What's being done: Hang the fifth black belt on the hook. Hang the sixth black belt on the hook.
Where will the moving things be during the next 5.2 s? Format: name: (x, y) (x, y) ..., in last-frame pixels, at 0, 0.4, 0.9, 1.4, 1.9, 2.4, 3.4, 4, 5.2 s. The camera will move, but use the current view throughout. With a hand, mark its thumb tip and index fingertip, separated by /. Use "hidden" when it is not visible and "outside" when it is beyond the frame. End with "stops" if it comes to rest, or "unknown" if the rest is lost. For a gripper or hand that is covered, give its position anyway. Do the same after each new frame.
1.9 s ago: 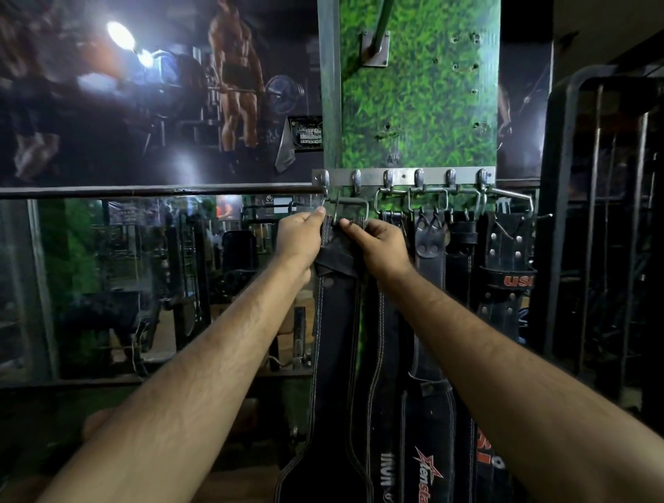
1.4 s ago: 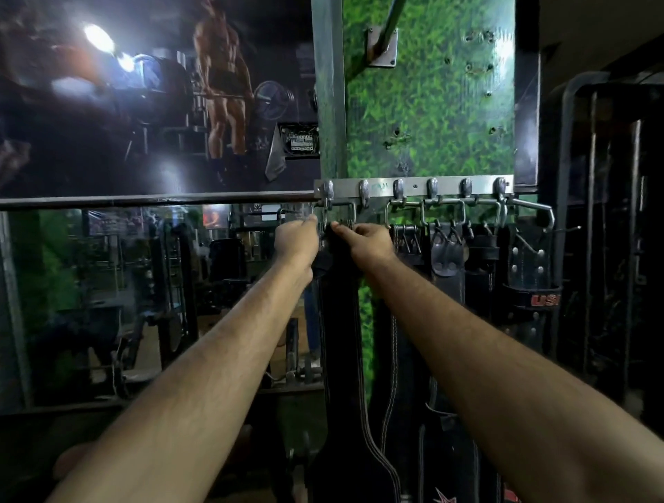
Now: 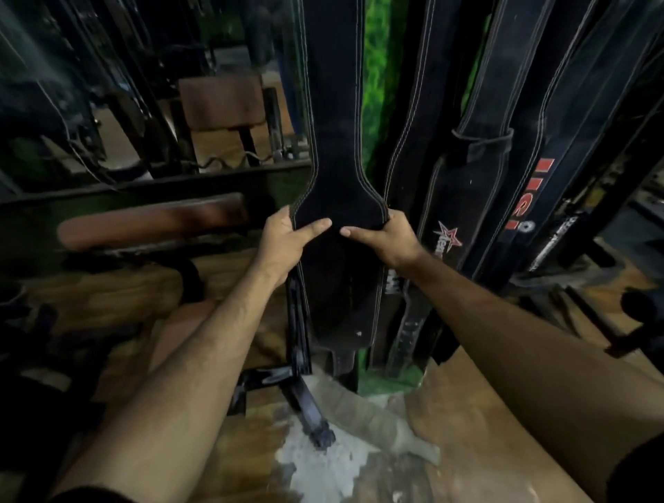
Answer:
black leather weightlifting belt: (338, 223) (344, 269) (364, 343) (447, 321) stops
black weightlifting belt with beige lining: (363, 418) (363, 418) (363, 418) (363, 418) (363, 418) (347, 440) outside outside (543, 307)
left hand: (326, 227)/(322, 212) (338, 304)/(332, 290) (355, 348)/(346, 337) (371, 423)/(371, 426) (340, 442)/(339, 440) (326, 448)/(326, 436) (515, 441)/(512, 412) outside outside
right hand: (347, 235)/(349, 217) (352, 300)/(355, 284) (361, 351)/(365, 338) (386, 410)/(391, 415) (348, 441)/(351, 446) (340, 443)/(342, 443) (529, 411)/(513, 405) outside unknown

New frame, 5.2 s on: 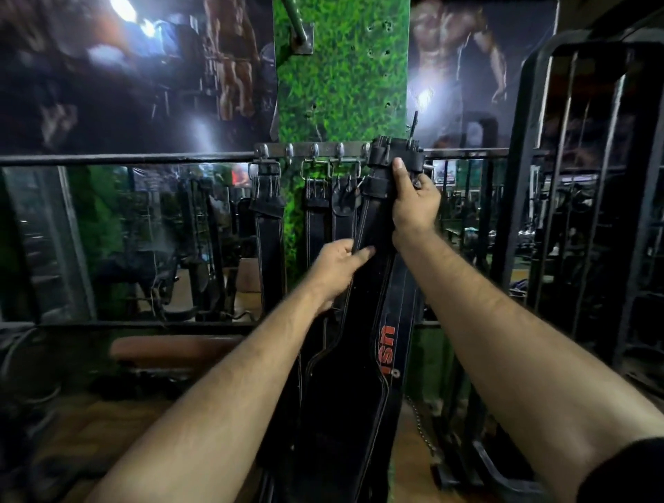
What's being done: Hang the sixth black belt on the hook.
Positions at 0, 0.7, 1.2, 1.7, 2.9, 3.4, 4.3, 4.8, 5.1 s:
black weightlifting belt with beige lining: (342, 399) (350, 410) (350, 397) (333, 397) (339, 419) (335, 408) (298, 365) (310, 340) (294, 346)
left hand: (376, 249)/(367, 256) (348, 308)/(348, 302) (338, 189)/(343, 199) (319, 186)/(322, 202) (310, 203)/(308, 216) (305, 218)/(307, 225) (282, 171)/(287, 179) (278, 165)/(282, 176) (277, 175)/(279, 193)
right hand: (394, 165)/(396, 178) (387, 161)/(390, 177) (356, 202)/(355, 225) (324, 344)/(333, 346) (323, 365)/(331, 362) (346, 247)/(333, 246) (303, 177)/(311, 172) (296, 168)/(302, 169) (293, 178)/(301, 183)

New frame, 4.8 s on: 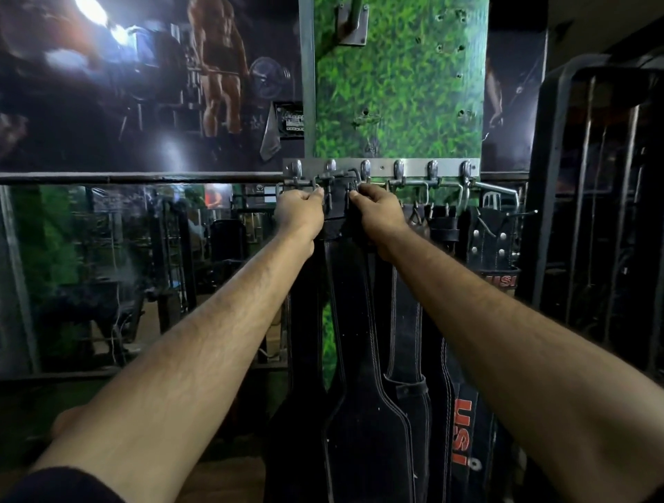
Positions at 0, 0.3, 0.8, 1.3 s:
black weightlifting belt with beige lining: (365, 430) (347, 445) (333, 480) (345, 459)
left hand: (318, 187)/(323, 202) (318, 201)/(322, 225) (333, 324)/(334, 327) (333, 441)/(327, 427)
right hand: (346, 191)/(348, 192) (346, 205)/(347, 212) (334, 333)/(344, 342) (348, 454)/(357, 432)

